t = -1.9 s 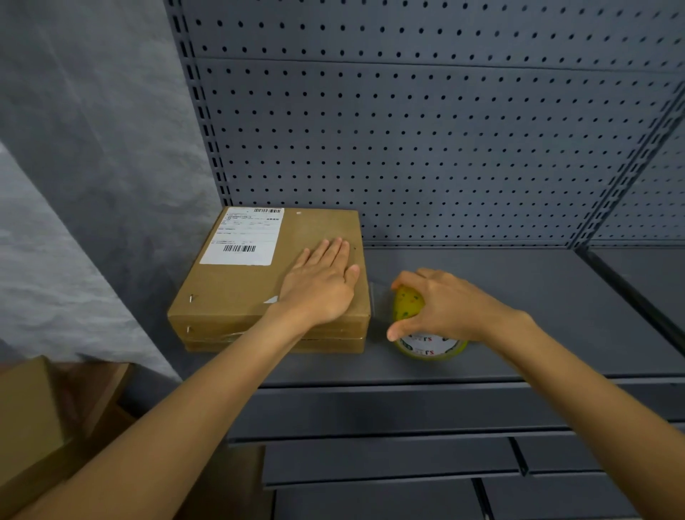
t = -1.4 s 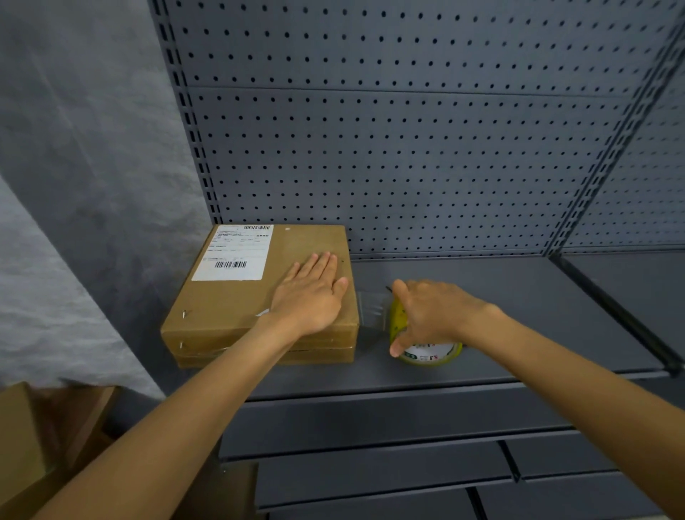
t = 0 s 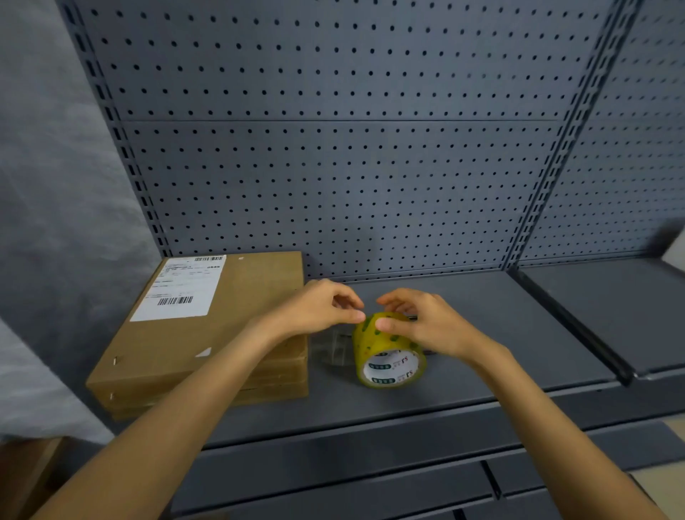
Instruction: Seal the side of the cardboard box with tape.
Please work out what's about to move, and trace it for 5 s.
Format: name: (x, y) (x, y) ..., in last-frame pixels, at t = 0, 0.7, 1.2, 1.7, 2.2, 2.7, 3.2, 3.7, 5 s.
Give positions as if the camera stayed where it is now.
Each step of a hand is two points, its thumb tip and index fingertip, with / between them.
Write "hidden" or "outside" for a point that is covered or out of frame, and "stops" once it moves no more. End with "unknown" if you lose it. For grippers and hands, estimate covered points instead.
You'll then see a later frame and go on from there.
yellow tape roll: (389, 351) (395, 350) (395, 351) (397, 351) (396, 351) (398, 349) (398, 348) (398, 341) (383, 288)
black-handled scissors: hidden (431, 332) (421, 316) (382, 413) (383, 447) (377, 421) (376, 405) (380, 405) (389, 373)
left hand: (365, 320)/(364, 311) (382, 320)/(375, 332) (383, 323)/(379, 330) (383, 325)/(381, 328) (379, 327)/(378, 330) (379, 327)/(378, 329) (381, 325)/(380, 327) (380, 321)/(381, 323) (376, 291)/(374, 284)
right hand: (372, 323)/(373, 303) (421, 339)/(426, 346) (402, 328)/(418, 337) (352, 418)/(376, 447) (355, 453)/(381, 498) (351, 418)/(362, 472) (349, 406)/(362, 455) (352, 408)/(367, 458) (352, 373)/(402, 396)

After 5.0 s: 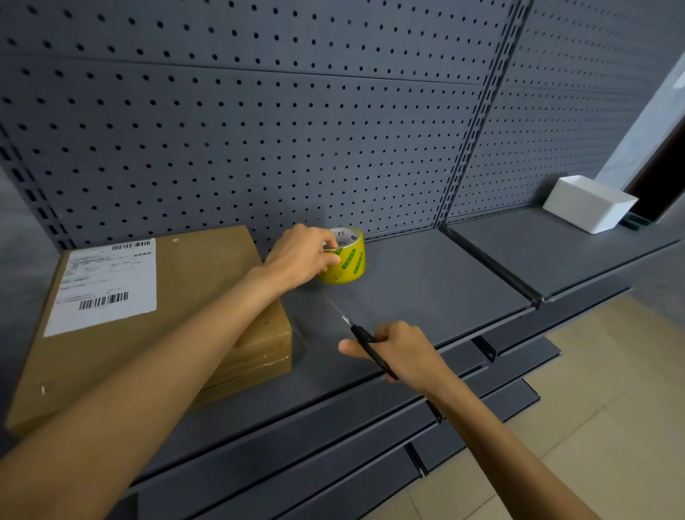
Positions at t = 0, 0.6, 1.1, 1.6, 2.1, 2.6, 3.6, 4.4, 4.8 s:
black-handled scissors: (362, 336) (353, 313) (349, 314) (356, 315) stops
left hand: (338, 258)/(334, 252) (342, 269)/(333, 259) (329, 258)/(308, 268) (273, 274)/(268, 268) (261, 298)/(256, 273) (260, 298)/(256, 277) (221, 303)/(220, 272) (228, 304)/(229, 275) (252, 327)/(260, 288)
right hand: (336, 342)/(383, 353) (346, 328)/(376, 314) (362, 322)/(375, 316) (305, 304)/(316, 334) (290, 314)/(295, 337) (293, 328)/(293, 336) (263, 362)/(253, 332) (249, 356)/(269, 287) (255, 351)/(275, 310)

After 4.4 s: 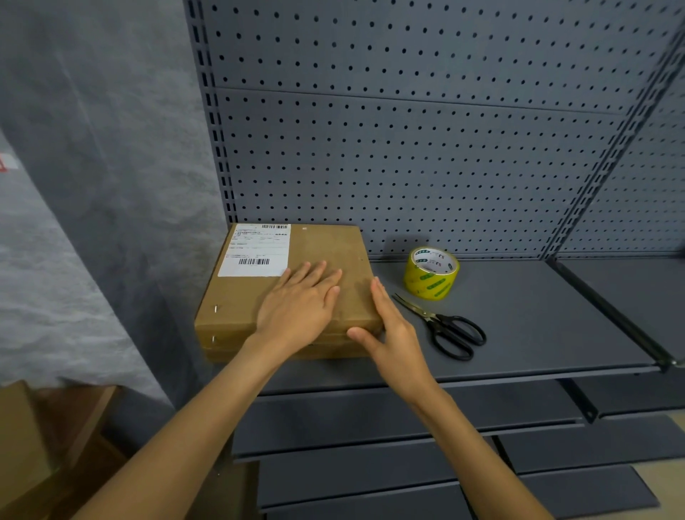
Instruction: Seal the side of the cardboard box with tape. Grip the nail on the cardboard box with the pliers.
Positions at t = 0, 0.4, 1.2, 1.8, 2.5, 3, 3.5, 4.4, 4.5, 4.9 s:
left hand: (338, 282)/(341, 260) (355, 303)/(364, 276) (363, 319)/(358, 276) (341, 294)/(345, 268) (305, 225)/(304, 224) (385, 208)/(383, 201) (613, 224)/(613, 219) outside outside outside
right hand: (346, 327)/(372, 276) (351, 325)/(371, 298) (356, 325)/(368, 323) (354, 326)/(355, 295) (397, 237)/(398, 213) (479, 222)/(483, 197) outside outside outside outside

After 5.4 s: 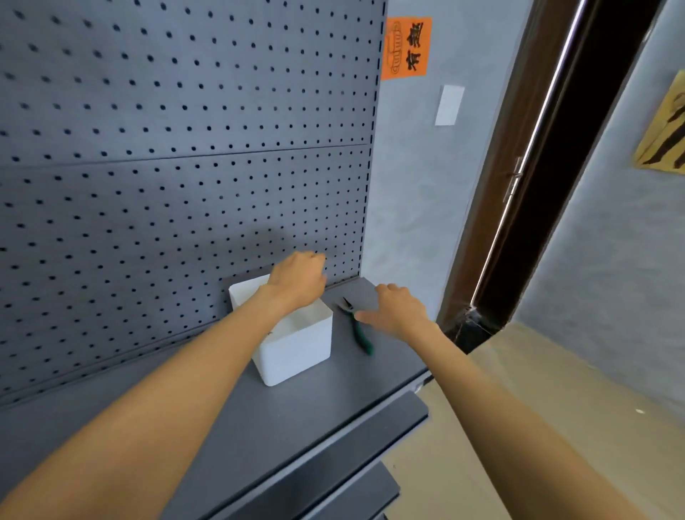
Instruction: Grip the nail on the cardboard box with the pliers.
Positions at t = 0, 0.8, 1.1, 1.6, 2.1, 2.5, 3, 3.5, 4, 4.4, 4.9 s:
green-handled pliers: (355, 323) (359, 319) (363, 313) (315, 253) outside hidden hidden hidden hidden hidden hidden
left hand: (319, 268)/(317, 262) (322, 268)/(315, 265) (312, 260)/(300, 265) (213, 263)/(199, 259) outside unknown
right hand: (356, 311)/(380, 292) (356, 333)/(376, 322) (361, 320)/(381, 310) (313, 260)/(337, 250) outside unknown

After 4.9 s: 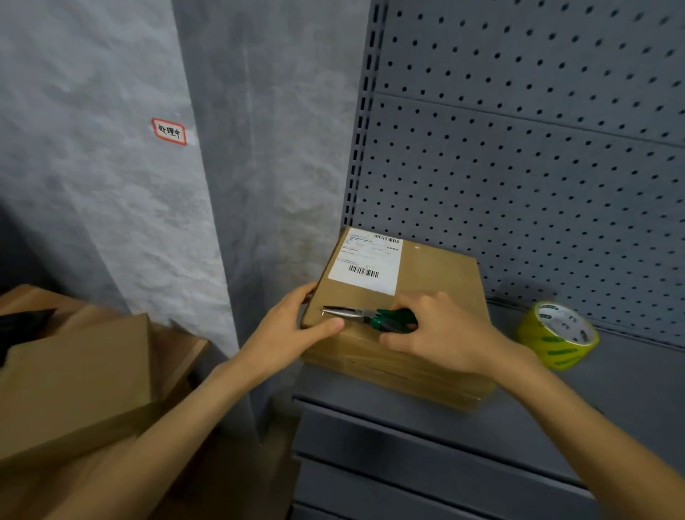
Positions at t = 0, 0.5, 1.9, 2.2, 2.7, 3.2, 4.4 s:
green-handled pliers: (383, 318) (385, 320) (386, 323) (387, 322) (388, 320) (390, 319) (399, 304)
thin metal nail: (323, 312) (323, 312) (327, 315) (327, 315) (327, 313) (327, 311) (341, 286)
right hand: (373, 334)/(385, 320) (374, 334)/(387, 325) (378, 334)/(392, 330) (380, 334)/(394, 333) (380, 332)/(396, 336) (381, 329)/(397, 334) (391, 317)/(413, 332)

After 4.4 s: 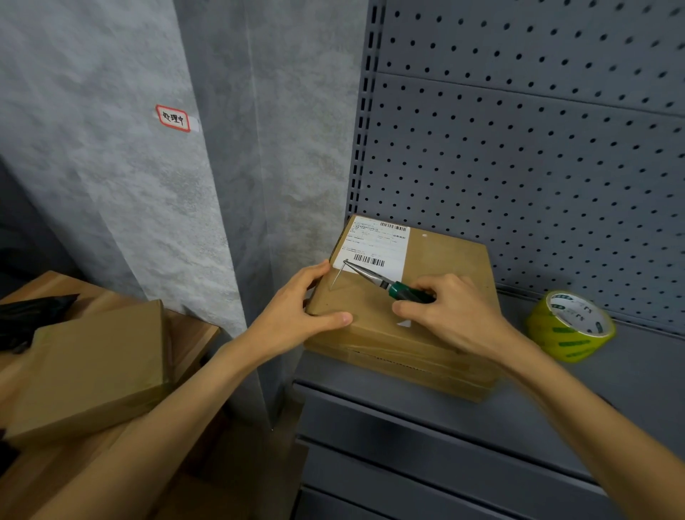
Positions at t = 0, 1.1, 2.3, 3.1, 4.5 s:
green-handled pliers: (397, 289) (539, 257) hidden hidden outside
thin metal nail: (339, 271) hidden hidden hidden outside
left hand: (353, 316)/(334, 258) (426, 226)/(412, 226) unknown
right hand: (389, 303)/(411, 318) (532, 271)/(564, 276) unknown

